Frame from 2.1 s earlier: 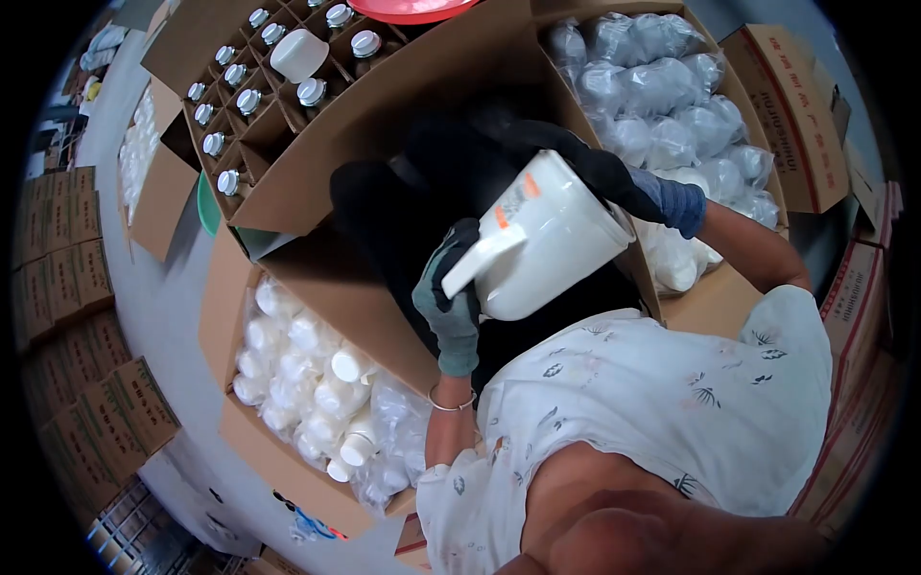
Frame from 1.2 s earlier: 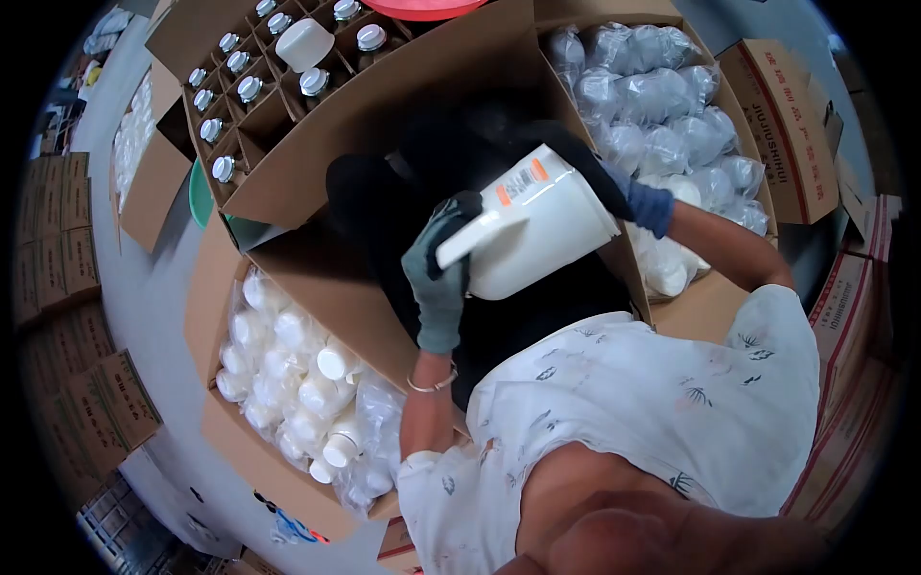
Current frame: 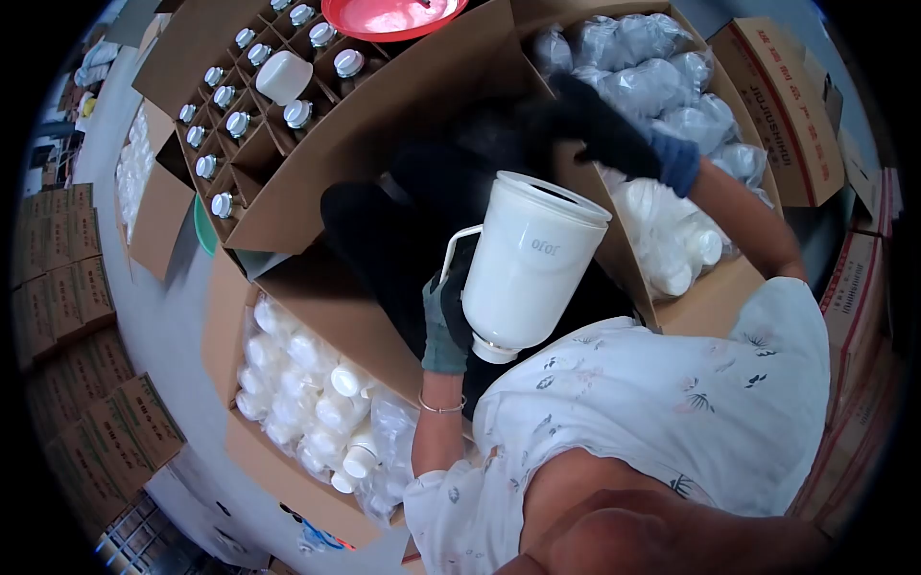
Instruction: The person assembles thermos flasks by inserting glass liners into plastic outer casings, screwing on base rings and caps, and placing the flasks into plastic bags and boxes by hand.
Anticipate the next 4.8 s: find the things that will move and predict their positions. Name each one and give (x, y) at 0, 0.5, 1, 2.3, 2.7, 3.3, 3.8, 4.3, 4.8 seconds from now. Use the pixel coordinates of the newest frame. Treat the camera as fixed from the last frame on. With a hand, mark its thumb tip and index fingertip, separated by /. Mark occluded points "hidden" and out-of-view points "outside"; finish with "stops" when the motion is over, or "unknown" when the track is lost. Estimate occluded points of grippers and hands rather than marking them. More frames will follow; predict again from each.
white thermos flask: (528, 266) (526, 252) (521, 247) (523, 245) (518, 228) (514, 233) (511, 226) (502, 198) (408, 199)
left hand: (478, 273)/(480, 252) (450, 260)/(451, 245) (464, 260)/(469, 247) (435, 237)/(438, 213) (423, 242)/(426, 218) (435, 228)/(439, 209) (446, 219)/(454, 209) (435, 190)/(444, 171) (328, 214)/(322, 186)
right hand: (572, 132)/(547, 93) (586, 106)/(555, 99) (558, 192)/(517, 154) (576, 205)/(520, 153) (580, 149)/(543, 117) (578, 186)/(531, 128) (572, 163)/(543, 131) (563, 145)/(532, 122) (444, 135)/(411, 94)

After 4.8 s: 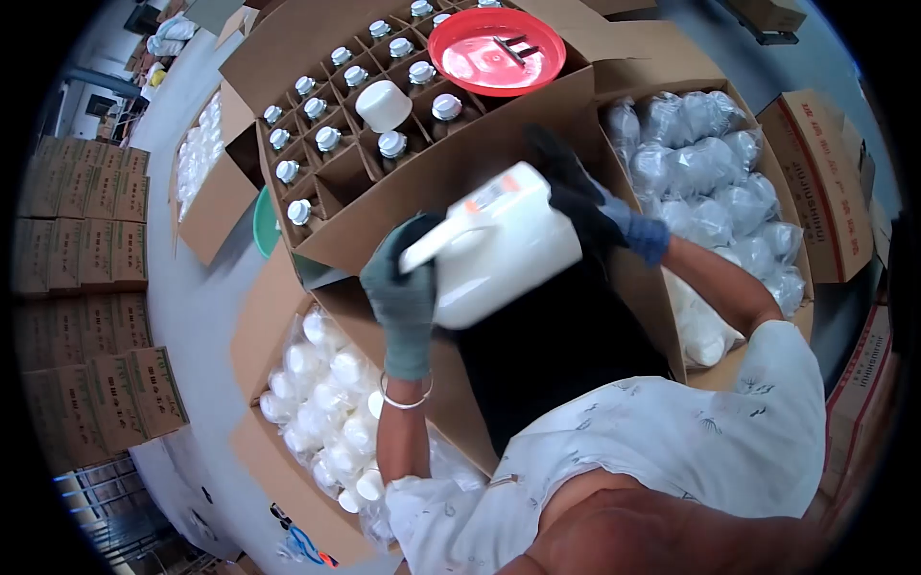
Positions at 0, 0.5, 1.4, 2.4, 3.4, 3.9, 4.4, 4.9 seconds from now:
white thermos flask: (501, 247) (437, 288) (430, 276) (409, 308) (533, 322) (553, 345) stops
white cup cap: (383, 106) (383, 106) (383, 106) (383, 106) (497, 207) (518, 271) stops
metal two-pronged key: (515, 50) (515, 50) (452, 247) (497, 59) (513, 74) stops
clear plastic bag: hidden hidden hidden hidden hidden hidden (783, 244) (783, 215)
left hand: (436, 246)/(434, 221) (358, 309)/(361, 294) (380, 257)/(391, 249) (369, 330)/(350, 306) (441, 317)/(414, 284) (454, 359)/(436, 335) (435, 277)/(419, 245) (482, 201)/(477, 166)
right hand: (553, 199)/(521, 156) (431, 149)/(416, 120) (474, 242)/(447, 230) (478, 60)/(474, 47) (503, 219)/(474, 208) (597, 228)/(586, 216) (760, 244)/(771, 250) (775, 161)/(766, 160)

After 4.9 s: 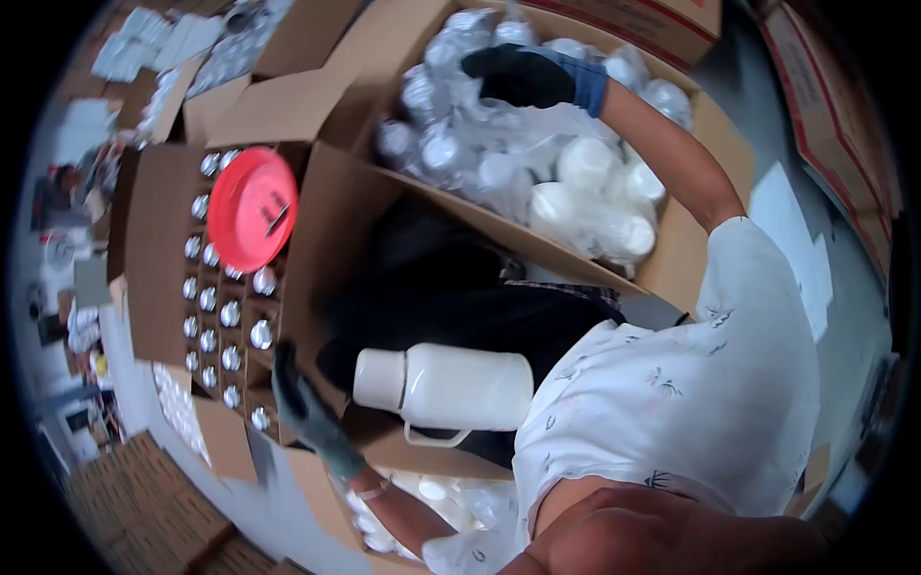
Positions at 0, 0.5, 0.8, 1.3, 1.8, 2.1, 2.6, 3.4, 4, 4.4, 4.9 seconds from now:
white thermos flask: (465, 388) (465, 388) (465, 388) (465, 388) (465, 388) (468, 384) (492, 213) (614, 124) hidden hidden hidden
white cup cap: (380, 378) (380, 378) (380, 378) (380, 378) (380, 378) (383, 369) (362, 233) (613, 108) hidden hidden hidden
clear plastic bag: (511, 122) (199, 312) (194, 367) (307, 386) (441, 379) (445, 382) (479, 215) (617, 112) hidden hidden hidden
lavender thermos casing: hidden hidden hidden hidden (590, 145) (599, 126) (609, 106) (372, 306) (401, 409) (406, 397) (406, 397)
lavender cup cap: hidden hidden hidden hidden (597, 126) (605, 111) (622, 65) (487, 372) hidden hidden hidden
lavender base ring: hidden hidden hidden hidden hidden hidden hidden (307, 262) (357, 392) (361, 389) (338, 384)
left hand: (299, 375)/(280, 353) (294, 286)/(237, 276) (248, 335)/(239, 321) (366, 422)/(357, 405) (481, 472)/(463, 449) (421, 436)/(425, 431) (429, 318)/(444, 306) (350, 338)/(363, 295) (340, 425)/(326, 406) (335, 452)/(320, 424) (335, 430)/(306, 394)
right hand: (477, 62)/(469, 72) (117, 207)/(109, 231) (275, 348)/(210, 332) (405, 301)/(382, 271) (566, 342)/(552, 336) (604, 133)/(601, 133) (637, 108)/(635, 111) (492, 316)/(464, 293) (363, 386)/(349, 382) (363, 343)/(332, 338) (313, 372)/(292, 358)

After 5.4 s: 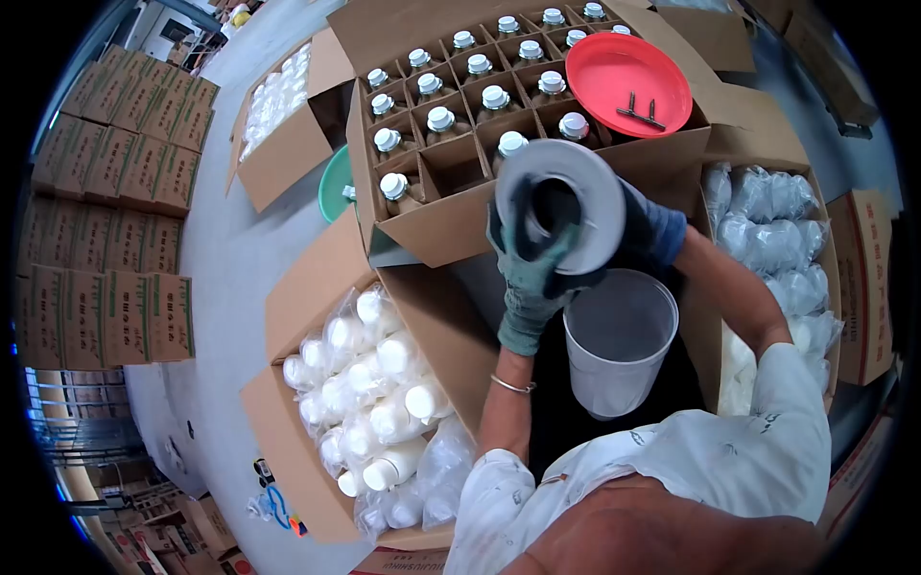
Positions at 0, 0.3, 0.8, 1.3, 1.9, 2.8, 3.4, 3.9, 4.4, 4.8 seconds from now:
lavender thermos casing: (619, 349) (619, 349) (619, 349) (619, 349) (567, 390) (522, 328) (558, 327) (584, 359) (608, 368) (620, 365)
lavender cup cap: hidden hidden hidden hidden (642, 388) (747, 307) (779, 273) stops
lavender base ring: (560, 206) (539, 174) (517, 67) (517, 67) (517, 67) (517, 67) (517, 67) (517, 67) (517, 67) (507, 65)
silver glass liner: (511, 147) (511, 147) (508, 149) (543, 186) (554, 257) (560, 315) (561, 259) (575, 295) (600, 317) (621, 336)
left hand: (592, 266)/(570, 213) (540, 237)/(531, 200) (503, 231)/(499, 211) (539, 213)/(489, 167) (534, 397)/(512, 368) (510, 374)/(501, 338) (547, 354)/(531, 334) (546, 351)/(542, 343) (626, 335)/(608, 332) (549, 196)/(545, 173)
right hand: (574, 191)/(546, 170) (533, 146)/(528, 144) (507, 149)/(500, 134) (626, 276)/(597, 229) (664, 427)/(668, 353) (688, 306)/(703, 238) (636, 335)/(650, 251) (651, 396)/(637, 318) (631, 171)/(626, 137) (509, 68)/(483, 52)

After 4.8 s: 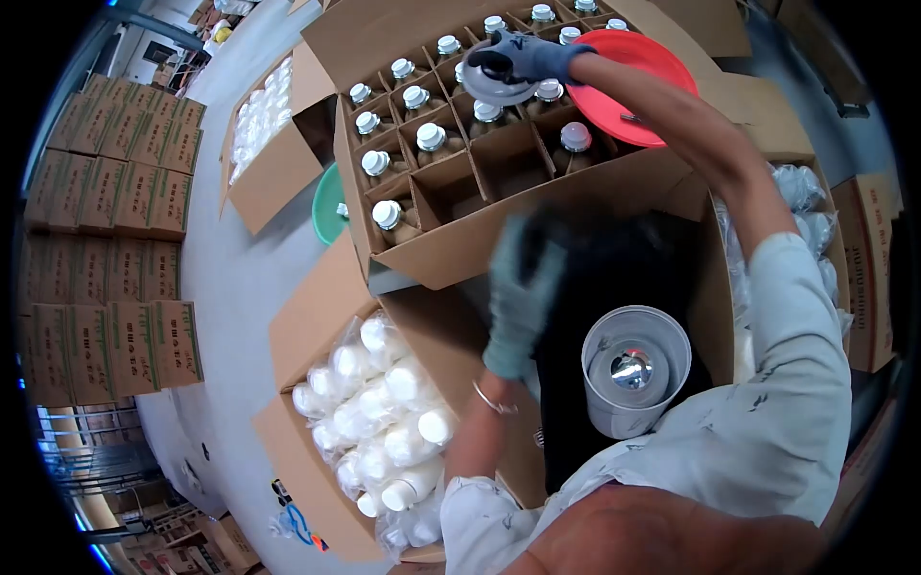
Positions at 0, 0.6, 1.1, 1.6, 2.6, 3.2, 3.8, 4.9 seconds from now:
metal two-pronged key: (633, 119) (633, 119) (633, 119) (633, 119) (633, 119) (633, 119) (633, 119) (622, 80)
lavender thermos casing: (633, 381) (633, 381) (633, 381) (633, 381) (664, 423) (701, 338) (697, 331) (539, 308)
lavender base ring: (498, 73) (694, 260) (654, 365) (635, 374) (725, 400) (745, 326) (741, 331) (562, 259)
left hand: (558, 241)/(551, 208) (691, 345)/(735, 306) (653, 400)/(661, 353) (634, 408)/(635, 360) (633, 404)/(633, 379) (698, 382)/(713, 362) (696, 358)/(719, 330) (474, 295)/(489, 283)
right hand: (500, 76)/(471, 60) (680, 236)/(654, 207) (647, 324)/(628, 303) (616, 339)/(612, 325) (734, 426)/(712, 388) (743, 333)/(728, 298) (737, 317)/(719, 272) (630, 97)/(620, 78)

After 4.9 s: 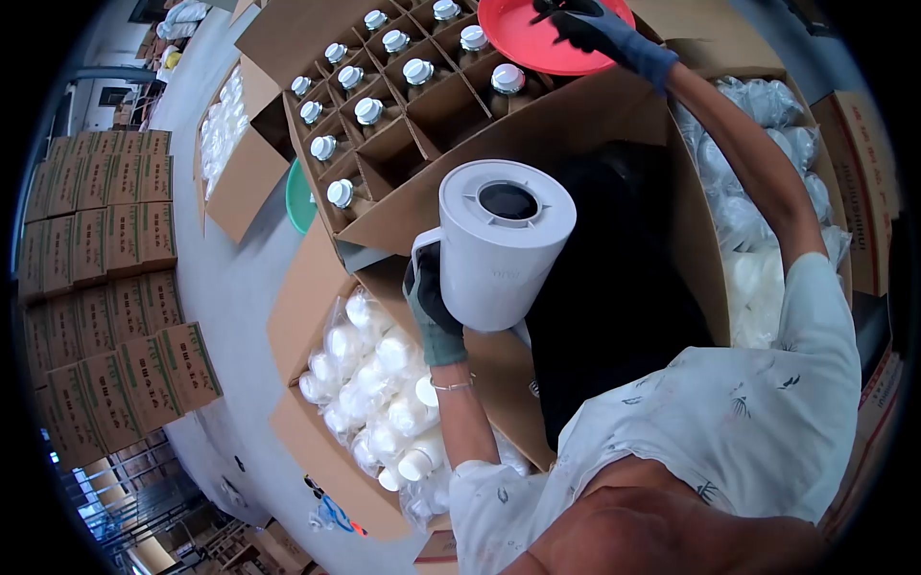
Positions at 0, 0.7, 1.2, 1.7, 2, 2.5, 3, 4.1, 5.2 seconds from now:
metal two-pronged key: (547, 13) (583, 185) (603, 16) (590, 15) stops
lavender thermos casing: (498, 256) (554, 253) (521, 281) (573, 206) (621, 187) (636, 308) (609, 349) stops
lavender cup cap: (771, 187) (771, 187) (771, 187) (766, 191) (783, 224) (650, 180) (576, 281) stops
lavender base ring: (508, 203) (585, 197) (463, 217) (480, 164) (534, 159) (616, 407) (638, 391) stops
clear plastic bag: hidden hidden hidden hidden hidden hidden hidden (841, 290) (813, 127)
left hand: (423, 254)/(439, 239) (518, 303)/(519, 279) (509, 323)/(500, 291) (634, 287)/(627, 264) (674, 277)/(673, 249) (598, 296)/(601, 263) (481, 356)/(460, 327) (573, 284)/(554, 255) (598, 231)/(584, 172)
right hand: (552, 26)/(540, 10) (596, 180)/(582, 185) (676, 41)/(684, 12) (756, 182)/(776, 167) (782, 254)/(814, 206) (685, 178)/(654, 170) (742, 197)/(740, 192) (842, 274)/(841, 278) unknown

